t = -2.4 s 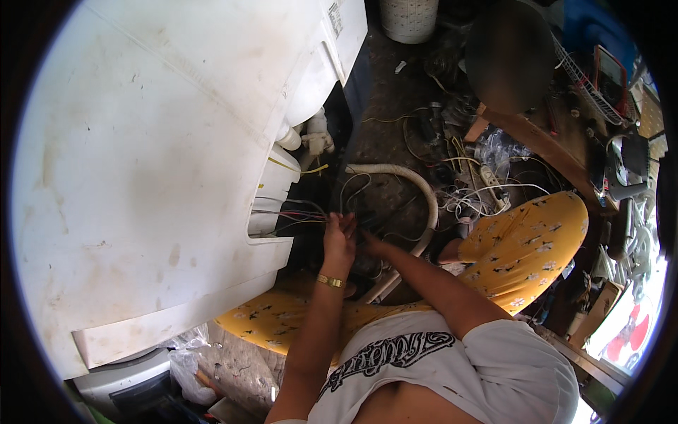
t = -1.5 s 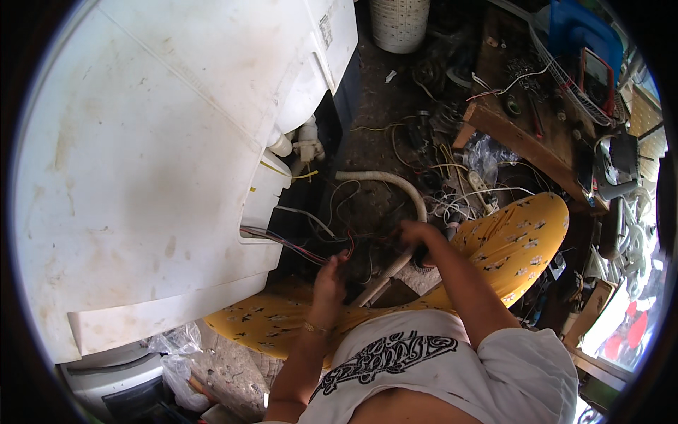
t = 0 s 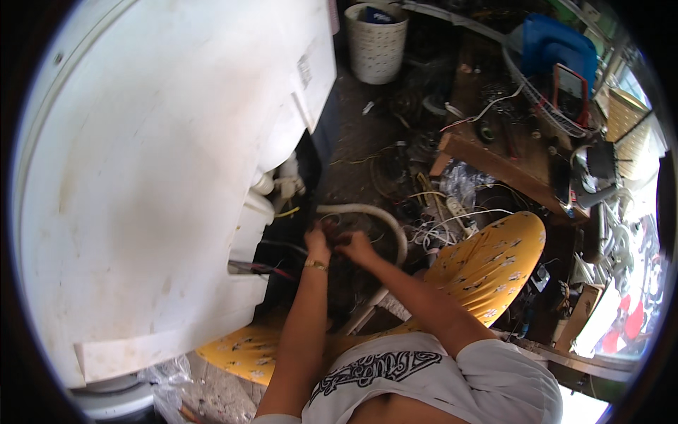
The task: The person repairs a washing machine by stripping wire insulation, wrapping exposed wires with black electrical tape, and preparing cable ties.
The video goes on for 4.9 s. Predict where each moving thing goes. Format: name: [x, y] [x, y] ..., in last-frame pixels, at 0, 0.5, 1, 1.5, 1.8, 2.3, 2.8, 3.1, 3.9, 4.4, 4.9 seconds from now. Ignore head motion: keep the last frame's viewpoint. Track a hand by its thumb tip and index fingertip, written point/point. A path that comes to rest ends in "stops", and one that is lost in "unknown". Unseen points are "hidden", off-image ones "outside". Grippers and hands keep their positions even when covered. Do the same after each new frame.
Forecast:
black electrical tape roll: [485, 132] [485, 132] [485, 132] [485, 132] [489, 139] [424, 198] [354, 227] [347, 235] [333, 242] stops
left hand: [318, 220]/[321, 218] [328, 234]/[333, 228] [320, 239]/[326, 237] [319, 242]/[324, 238] [326, 248]/[330, 242] [332, 245]/[337, 243] [332, 237]/[338, 234] [331, 238]/[336, 231] [314, 233]/[333, 235] stops
right hand: [337, 247]/[338, 239] [346, 257]/[346, 252] [499, 140]/[495, 138] [516, 142]/[517, 138] [492, 144]/[497, 137] [438, 173]/[428, 172] [368, 229]/[354, 221] [361, 234]/[350, 228] [341, 248]/[336, 234] [343, 243]/[347, 238] [343, 244]/[343, 240]

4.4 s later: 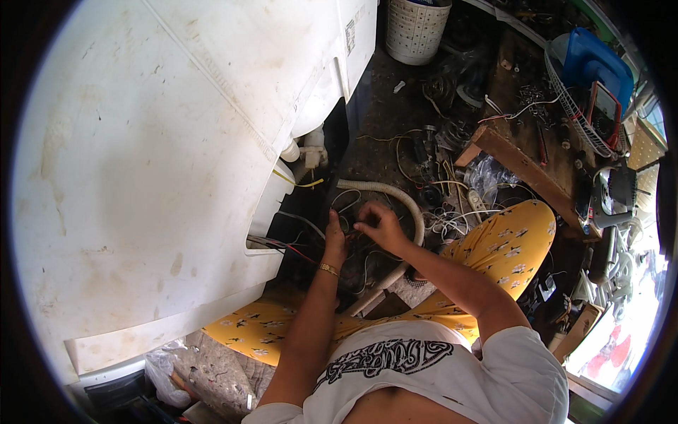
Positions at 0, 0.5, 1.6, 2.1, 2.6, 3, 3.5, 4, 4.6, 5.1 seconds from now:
black electrical tape roll: [349, 222] [348, 225] [357, 219] [366, 211] [362, 215] [360, 215] [360, 214] [361, 215] [365, 209] [338, 224]
left hand: [330, 209]/[348, 210] [329, 210]/[348, 214] [341, 211]/[353, 212] [346, 214]/[346, 207] [346, 213]/[344, 207] [346, 212]/[345, 207] [347, 211]/[345, 206] [347, 211]/[346, 206] [344, 211]/[346, 204] [329, 211]/[348, 215]
right hand: [360, 223]/[366, 217] [360, 224]/[361, 219] [362, 226]/[362, 210] [362, 220]/[364, 199] [360, 221]/[360, 201] [359, 221]/[360, 201] [358, 220]/[360, 201] [357, 221]/[360, 204] [360, 213]/[362, 192] [350, 225]/[346, 204]

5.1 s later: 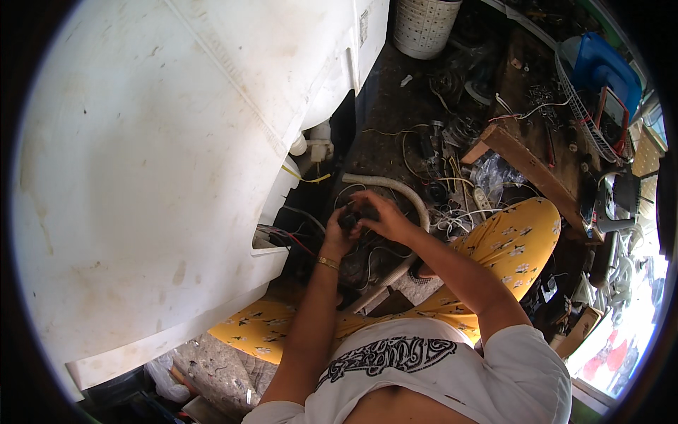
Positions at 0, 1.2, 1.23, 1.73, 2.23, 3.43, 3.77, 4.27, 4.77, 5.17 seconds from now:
black electrical tape roll: [350, 219] [367, 215] [367, 215] [373, 211] [367, 216] [375, 212] [369, 214] [372, 212] stops

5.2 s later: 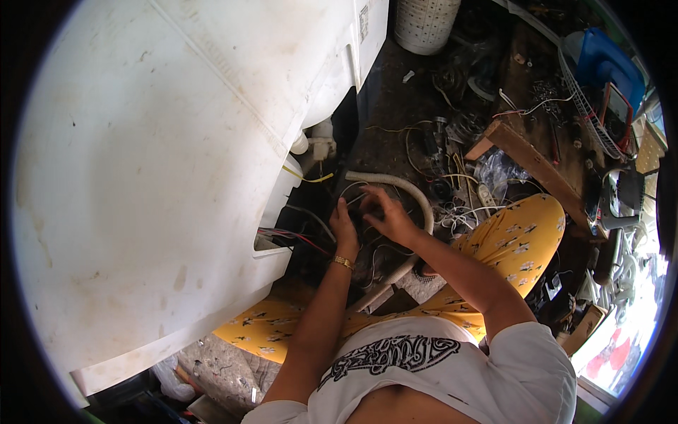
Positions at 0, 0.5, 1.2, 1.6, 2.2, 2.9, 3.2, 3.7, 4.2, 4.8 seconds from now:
left hand: [340, 198]/[351, 199] [343, 199]/[351, 205] [344, 199]/[352, 208] [347, 199]/[352, 202] [345, 199]/[351, 202] [348, 199]/[352, 200] [342, 199]/[348, 202] [347, 200]/[348, 203] [342, 200]/[359, 200] [358, 210]/[354, 208]
right hand: [368, 217]/[365, 189] [368, 220]/[355, 197] [368, 222]/[362, 194] [370, 221]/[360, 197] [368, 225]/[366, 200] [367, 223]/[364, 199] [365, 222]/[367, 197] [369, 219]/[368, 201] [361, 230]/[367, 195] [369, 217]/[365, 199]

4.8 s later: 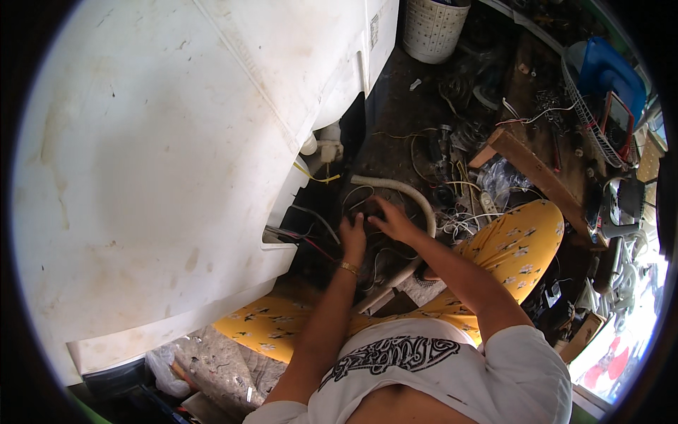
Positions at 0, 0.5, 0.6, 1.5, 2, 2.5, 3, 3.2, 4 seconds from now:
black electrical tape roll: [373, 210] [343, 203] hidden hidden hidden hidden hidden hidden hidden
bundle of coloured wires: [329, 237] [314, 241] [318, 242] [320, 240] [317, 240] [317, 239] [319, 237] [315, 239] [313, 231]
left hand: [358, 214]/[355, 211] [331, 221]/[331, 219] [333, 225]/[335, 222] [337, 223]/[343, 221] [332, 223]/[340, 218] [335, 222]/[338, 217] [338, 219]/[337, 218] [332, 222]/[333, 221] [331, 220]/[325, 215]
right hand: [369, 220]/[366, 202] [344, 209]/[345, 206] [339, 215]/[340, 210] [339, 215]/[344, 210] [333, 216]/[336, 211] [334, 215]/[333, 207] [335, 215]/[337, 206] [329, 218]/[332, 208] [330, 213]/[334, 205]

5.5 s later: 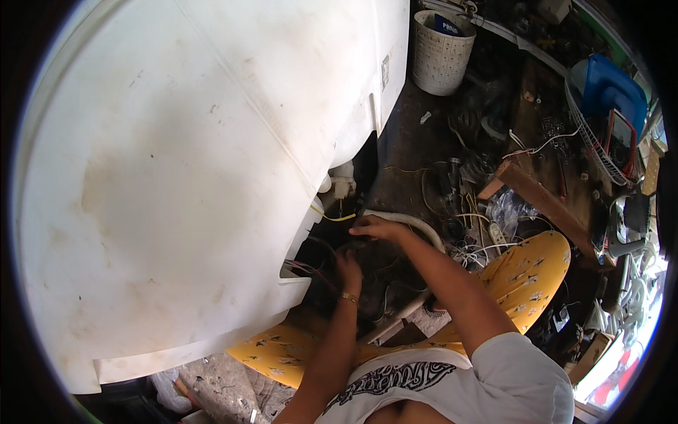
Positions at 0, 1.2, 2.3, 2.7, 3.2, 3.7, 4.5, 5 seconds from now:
bundle of coloured wires: [328, 261] [337, 248] [324, 263] [327, 263] [329, 262] [332, 265] stops
left hand: [349, 249]/[347, 244] [361, 226]/[360, 239] [351, 248]/[347, 249] [352, 247]/[358, 248] [355, 251]/[353, 253] [361, 260]/[356, 255] [357, 255]/[354, 253] [357, 257]/[365, 257]
right hand: [351, 232]/[353, 233] [363, 255]/[364, 235] [352, 240]/[355, 243] [353, 246]/[354, 245] [352, 246]/[350, 246] [354, 248]/[362, 239] [360, 240]/[358, 241] [359, 239]/[360, 244]

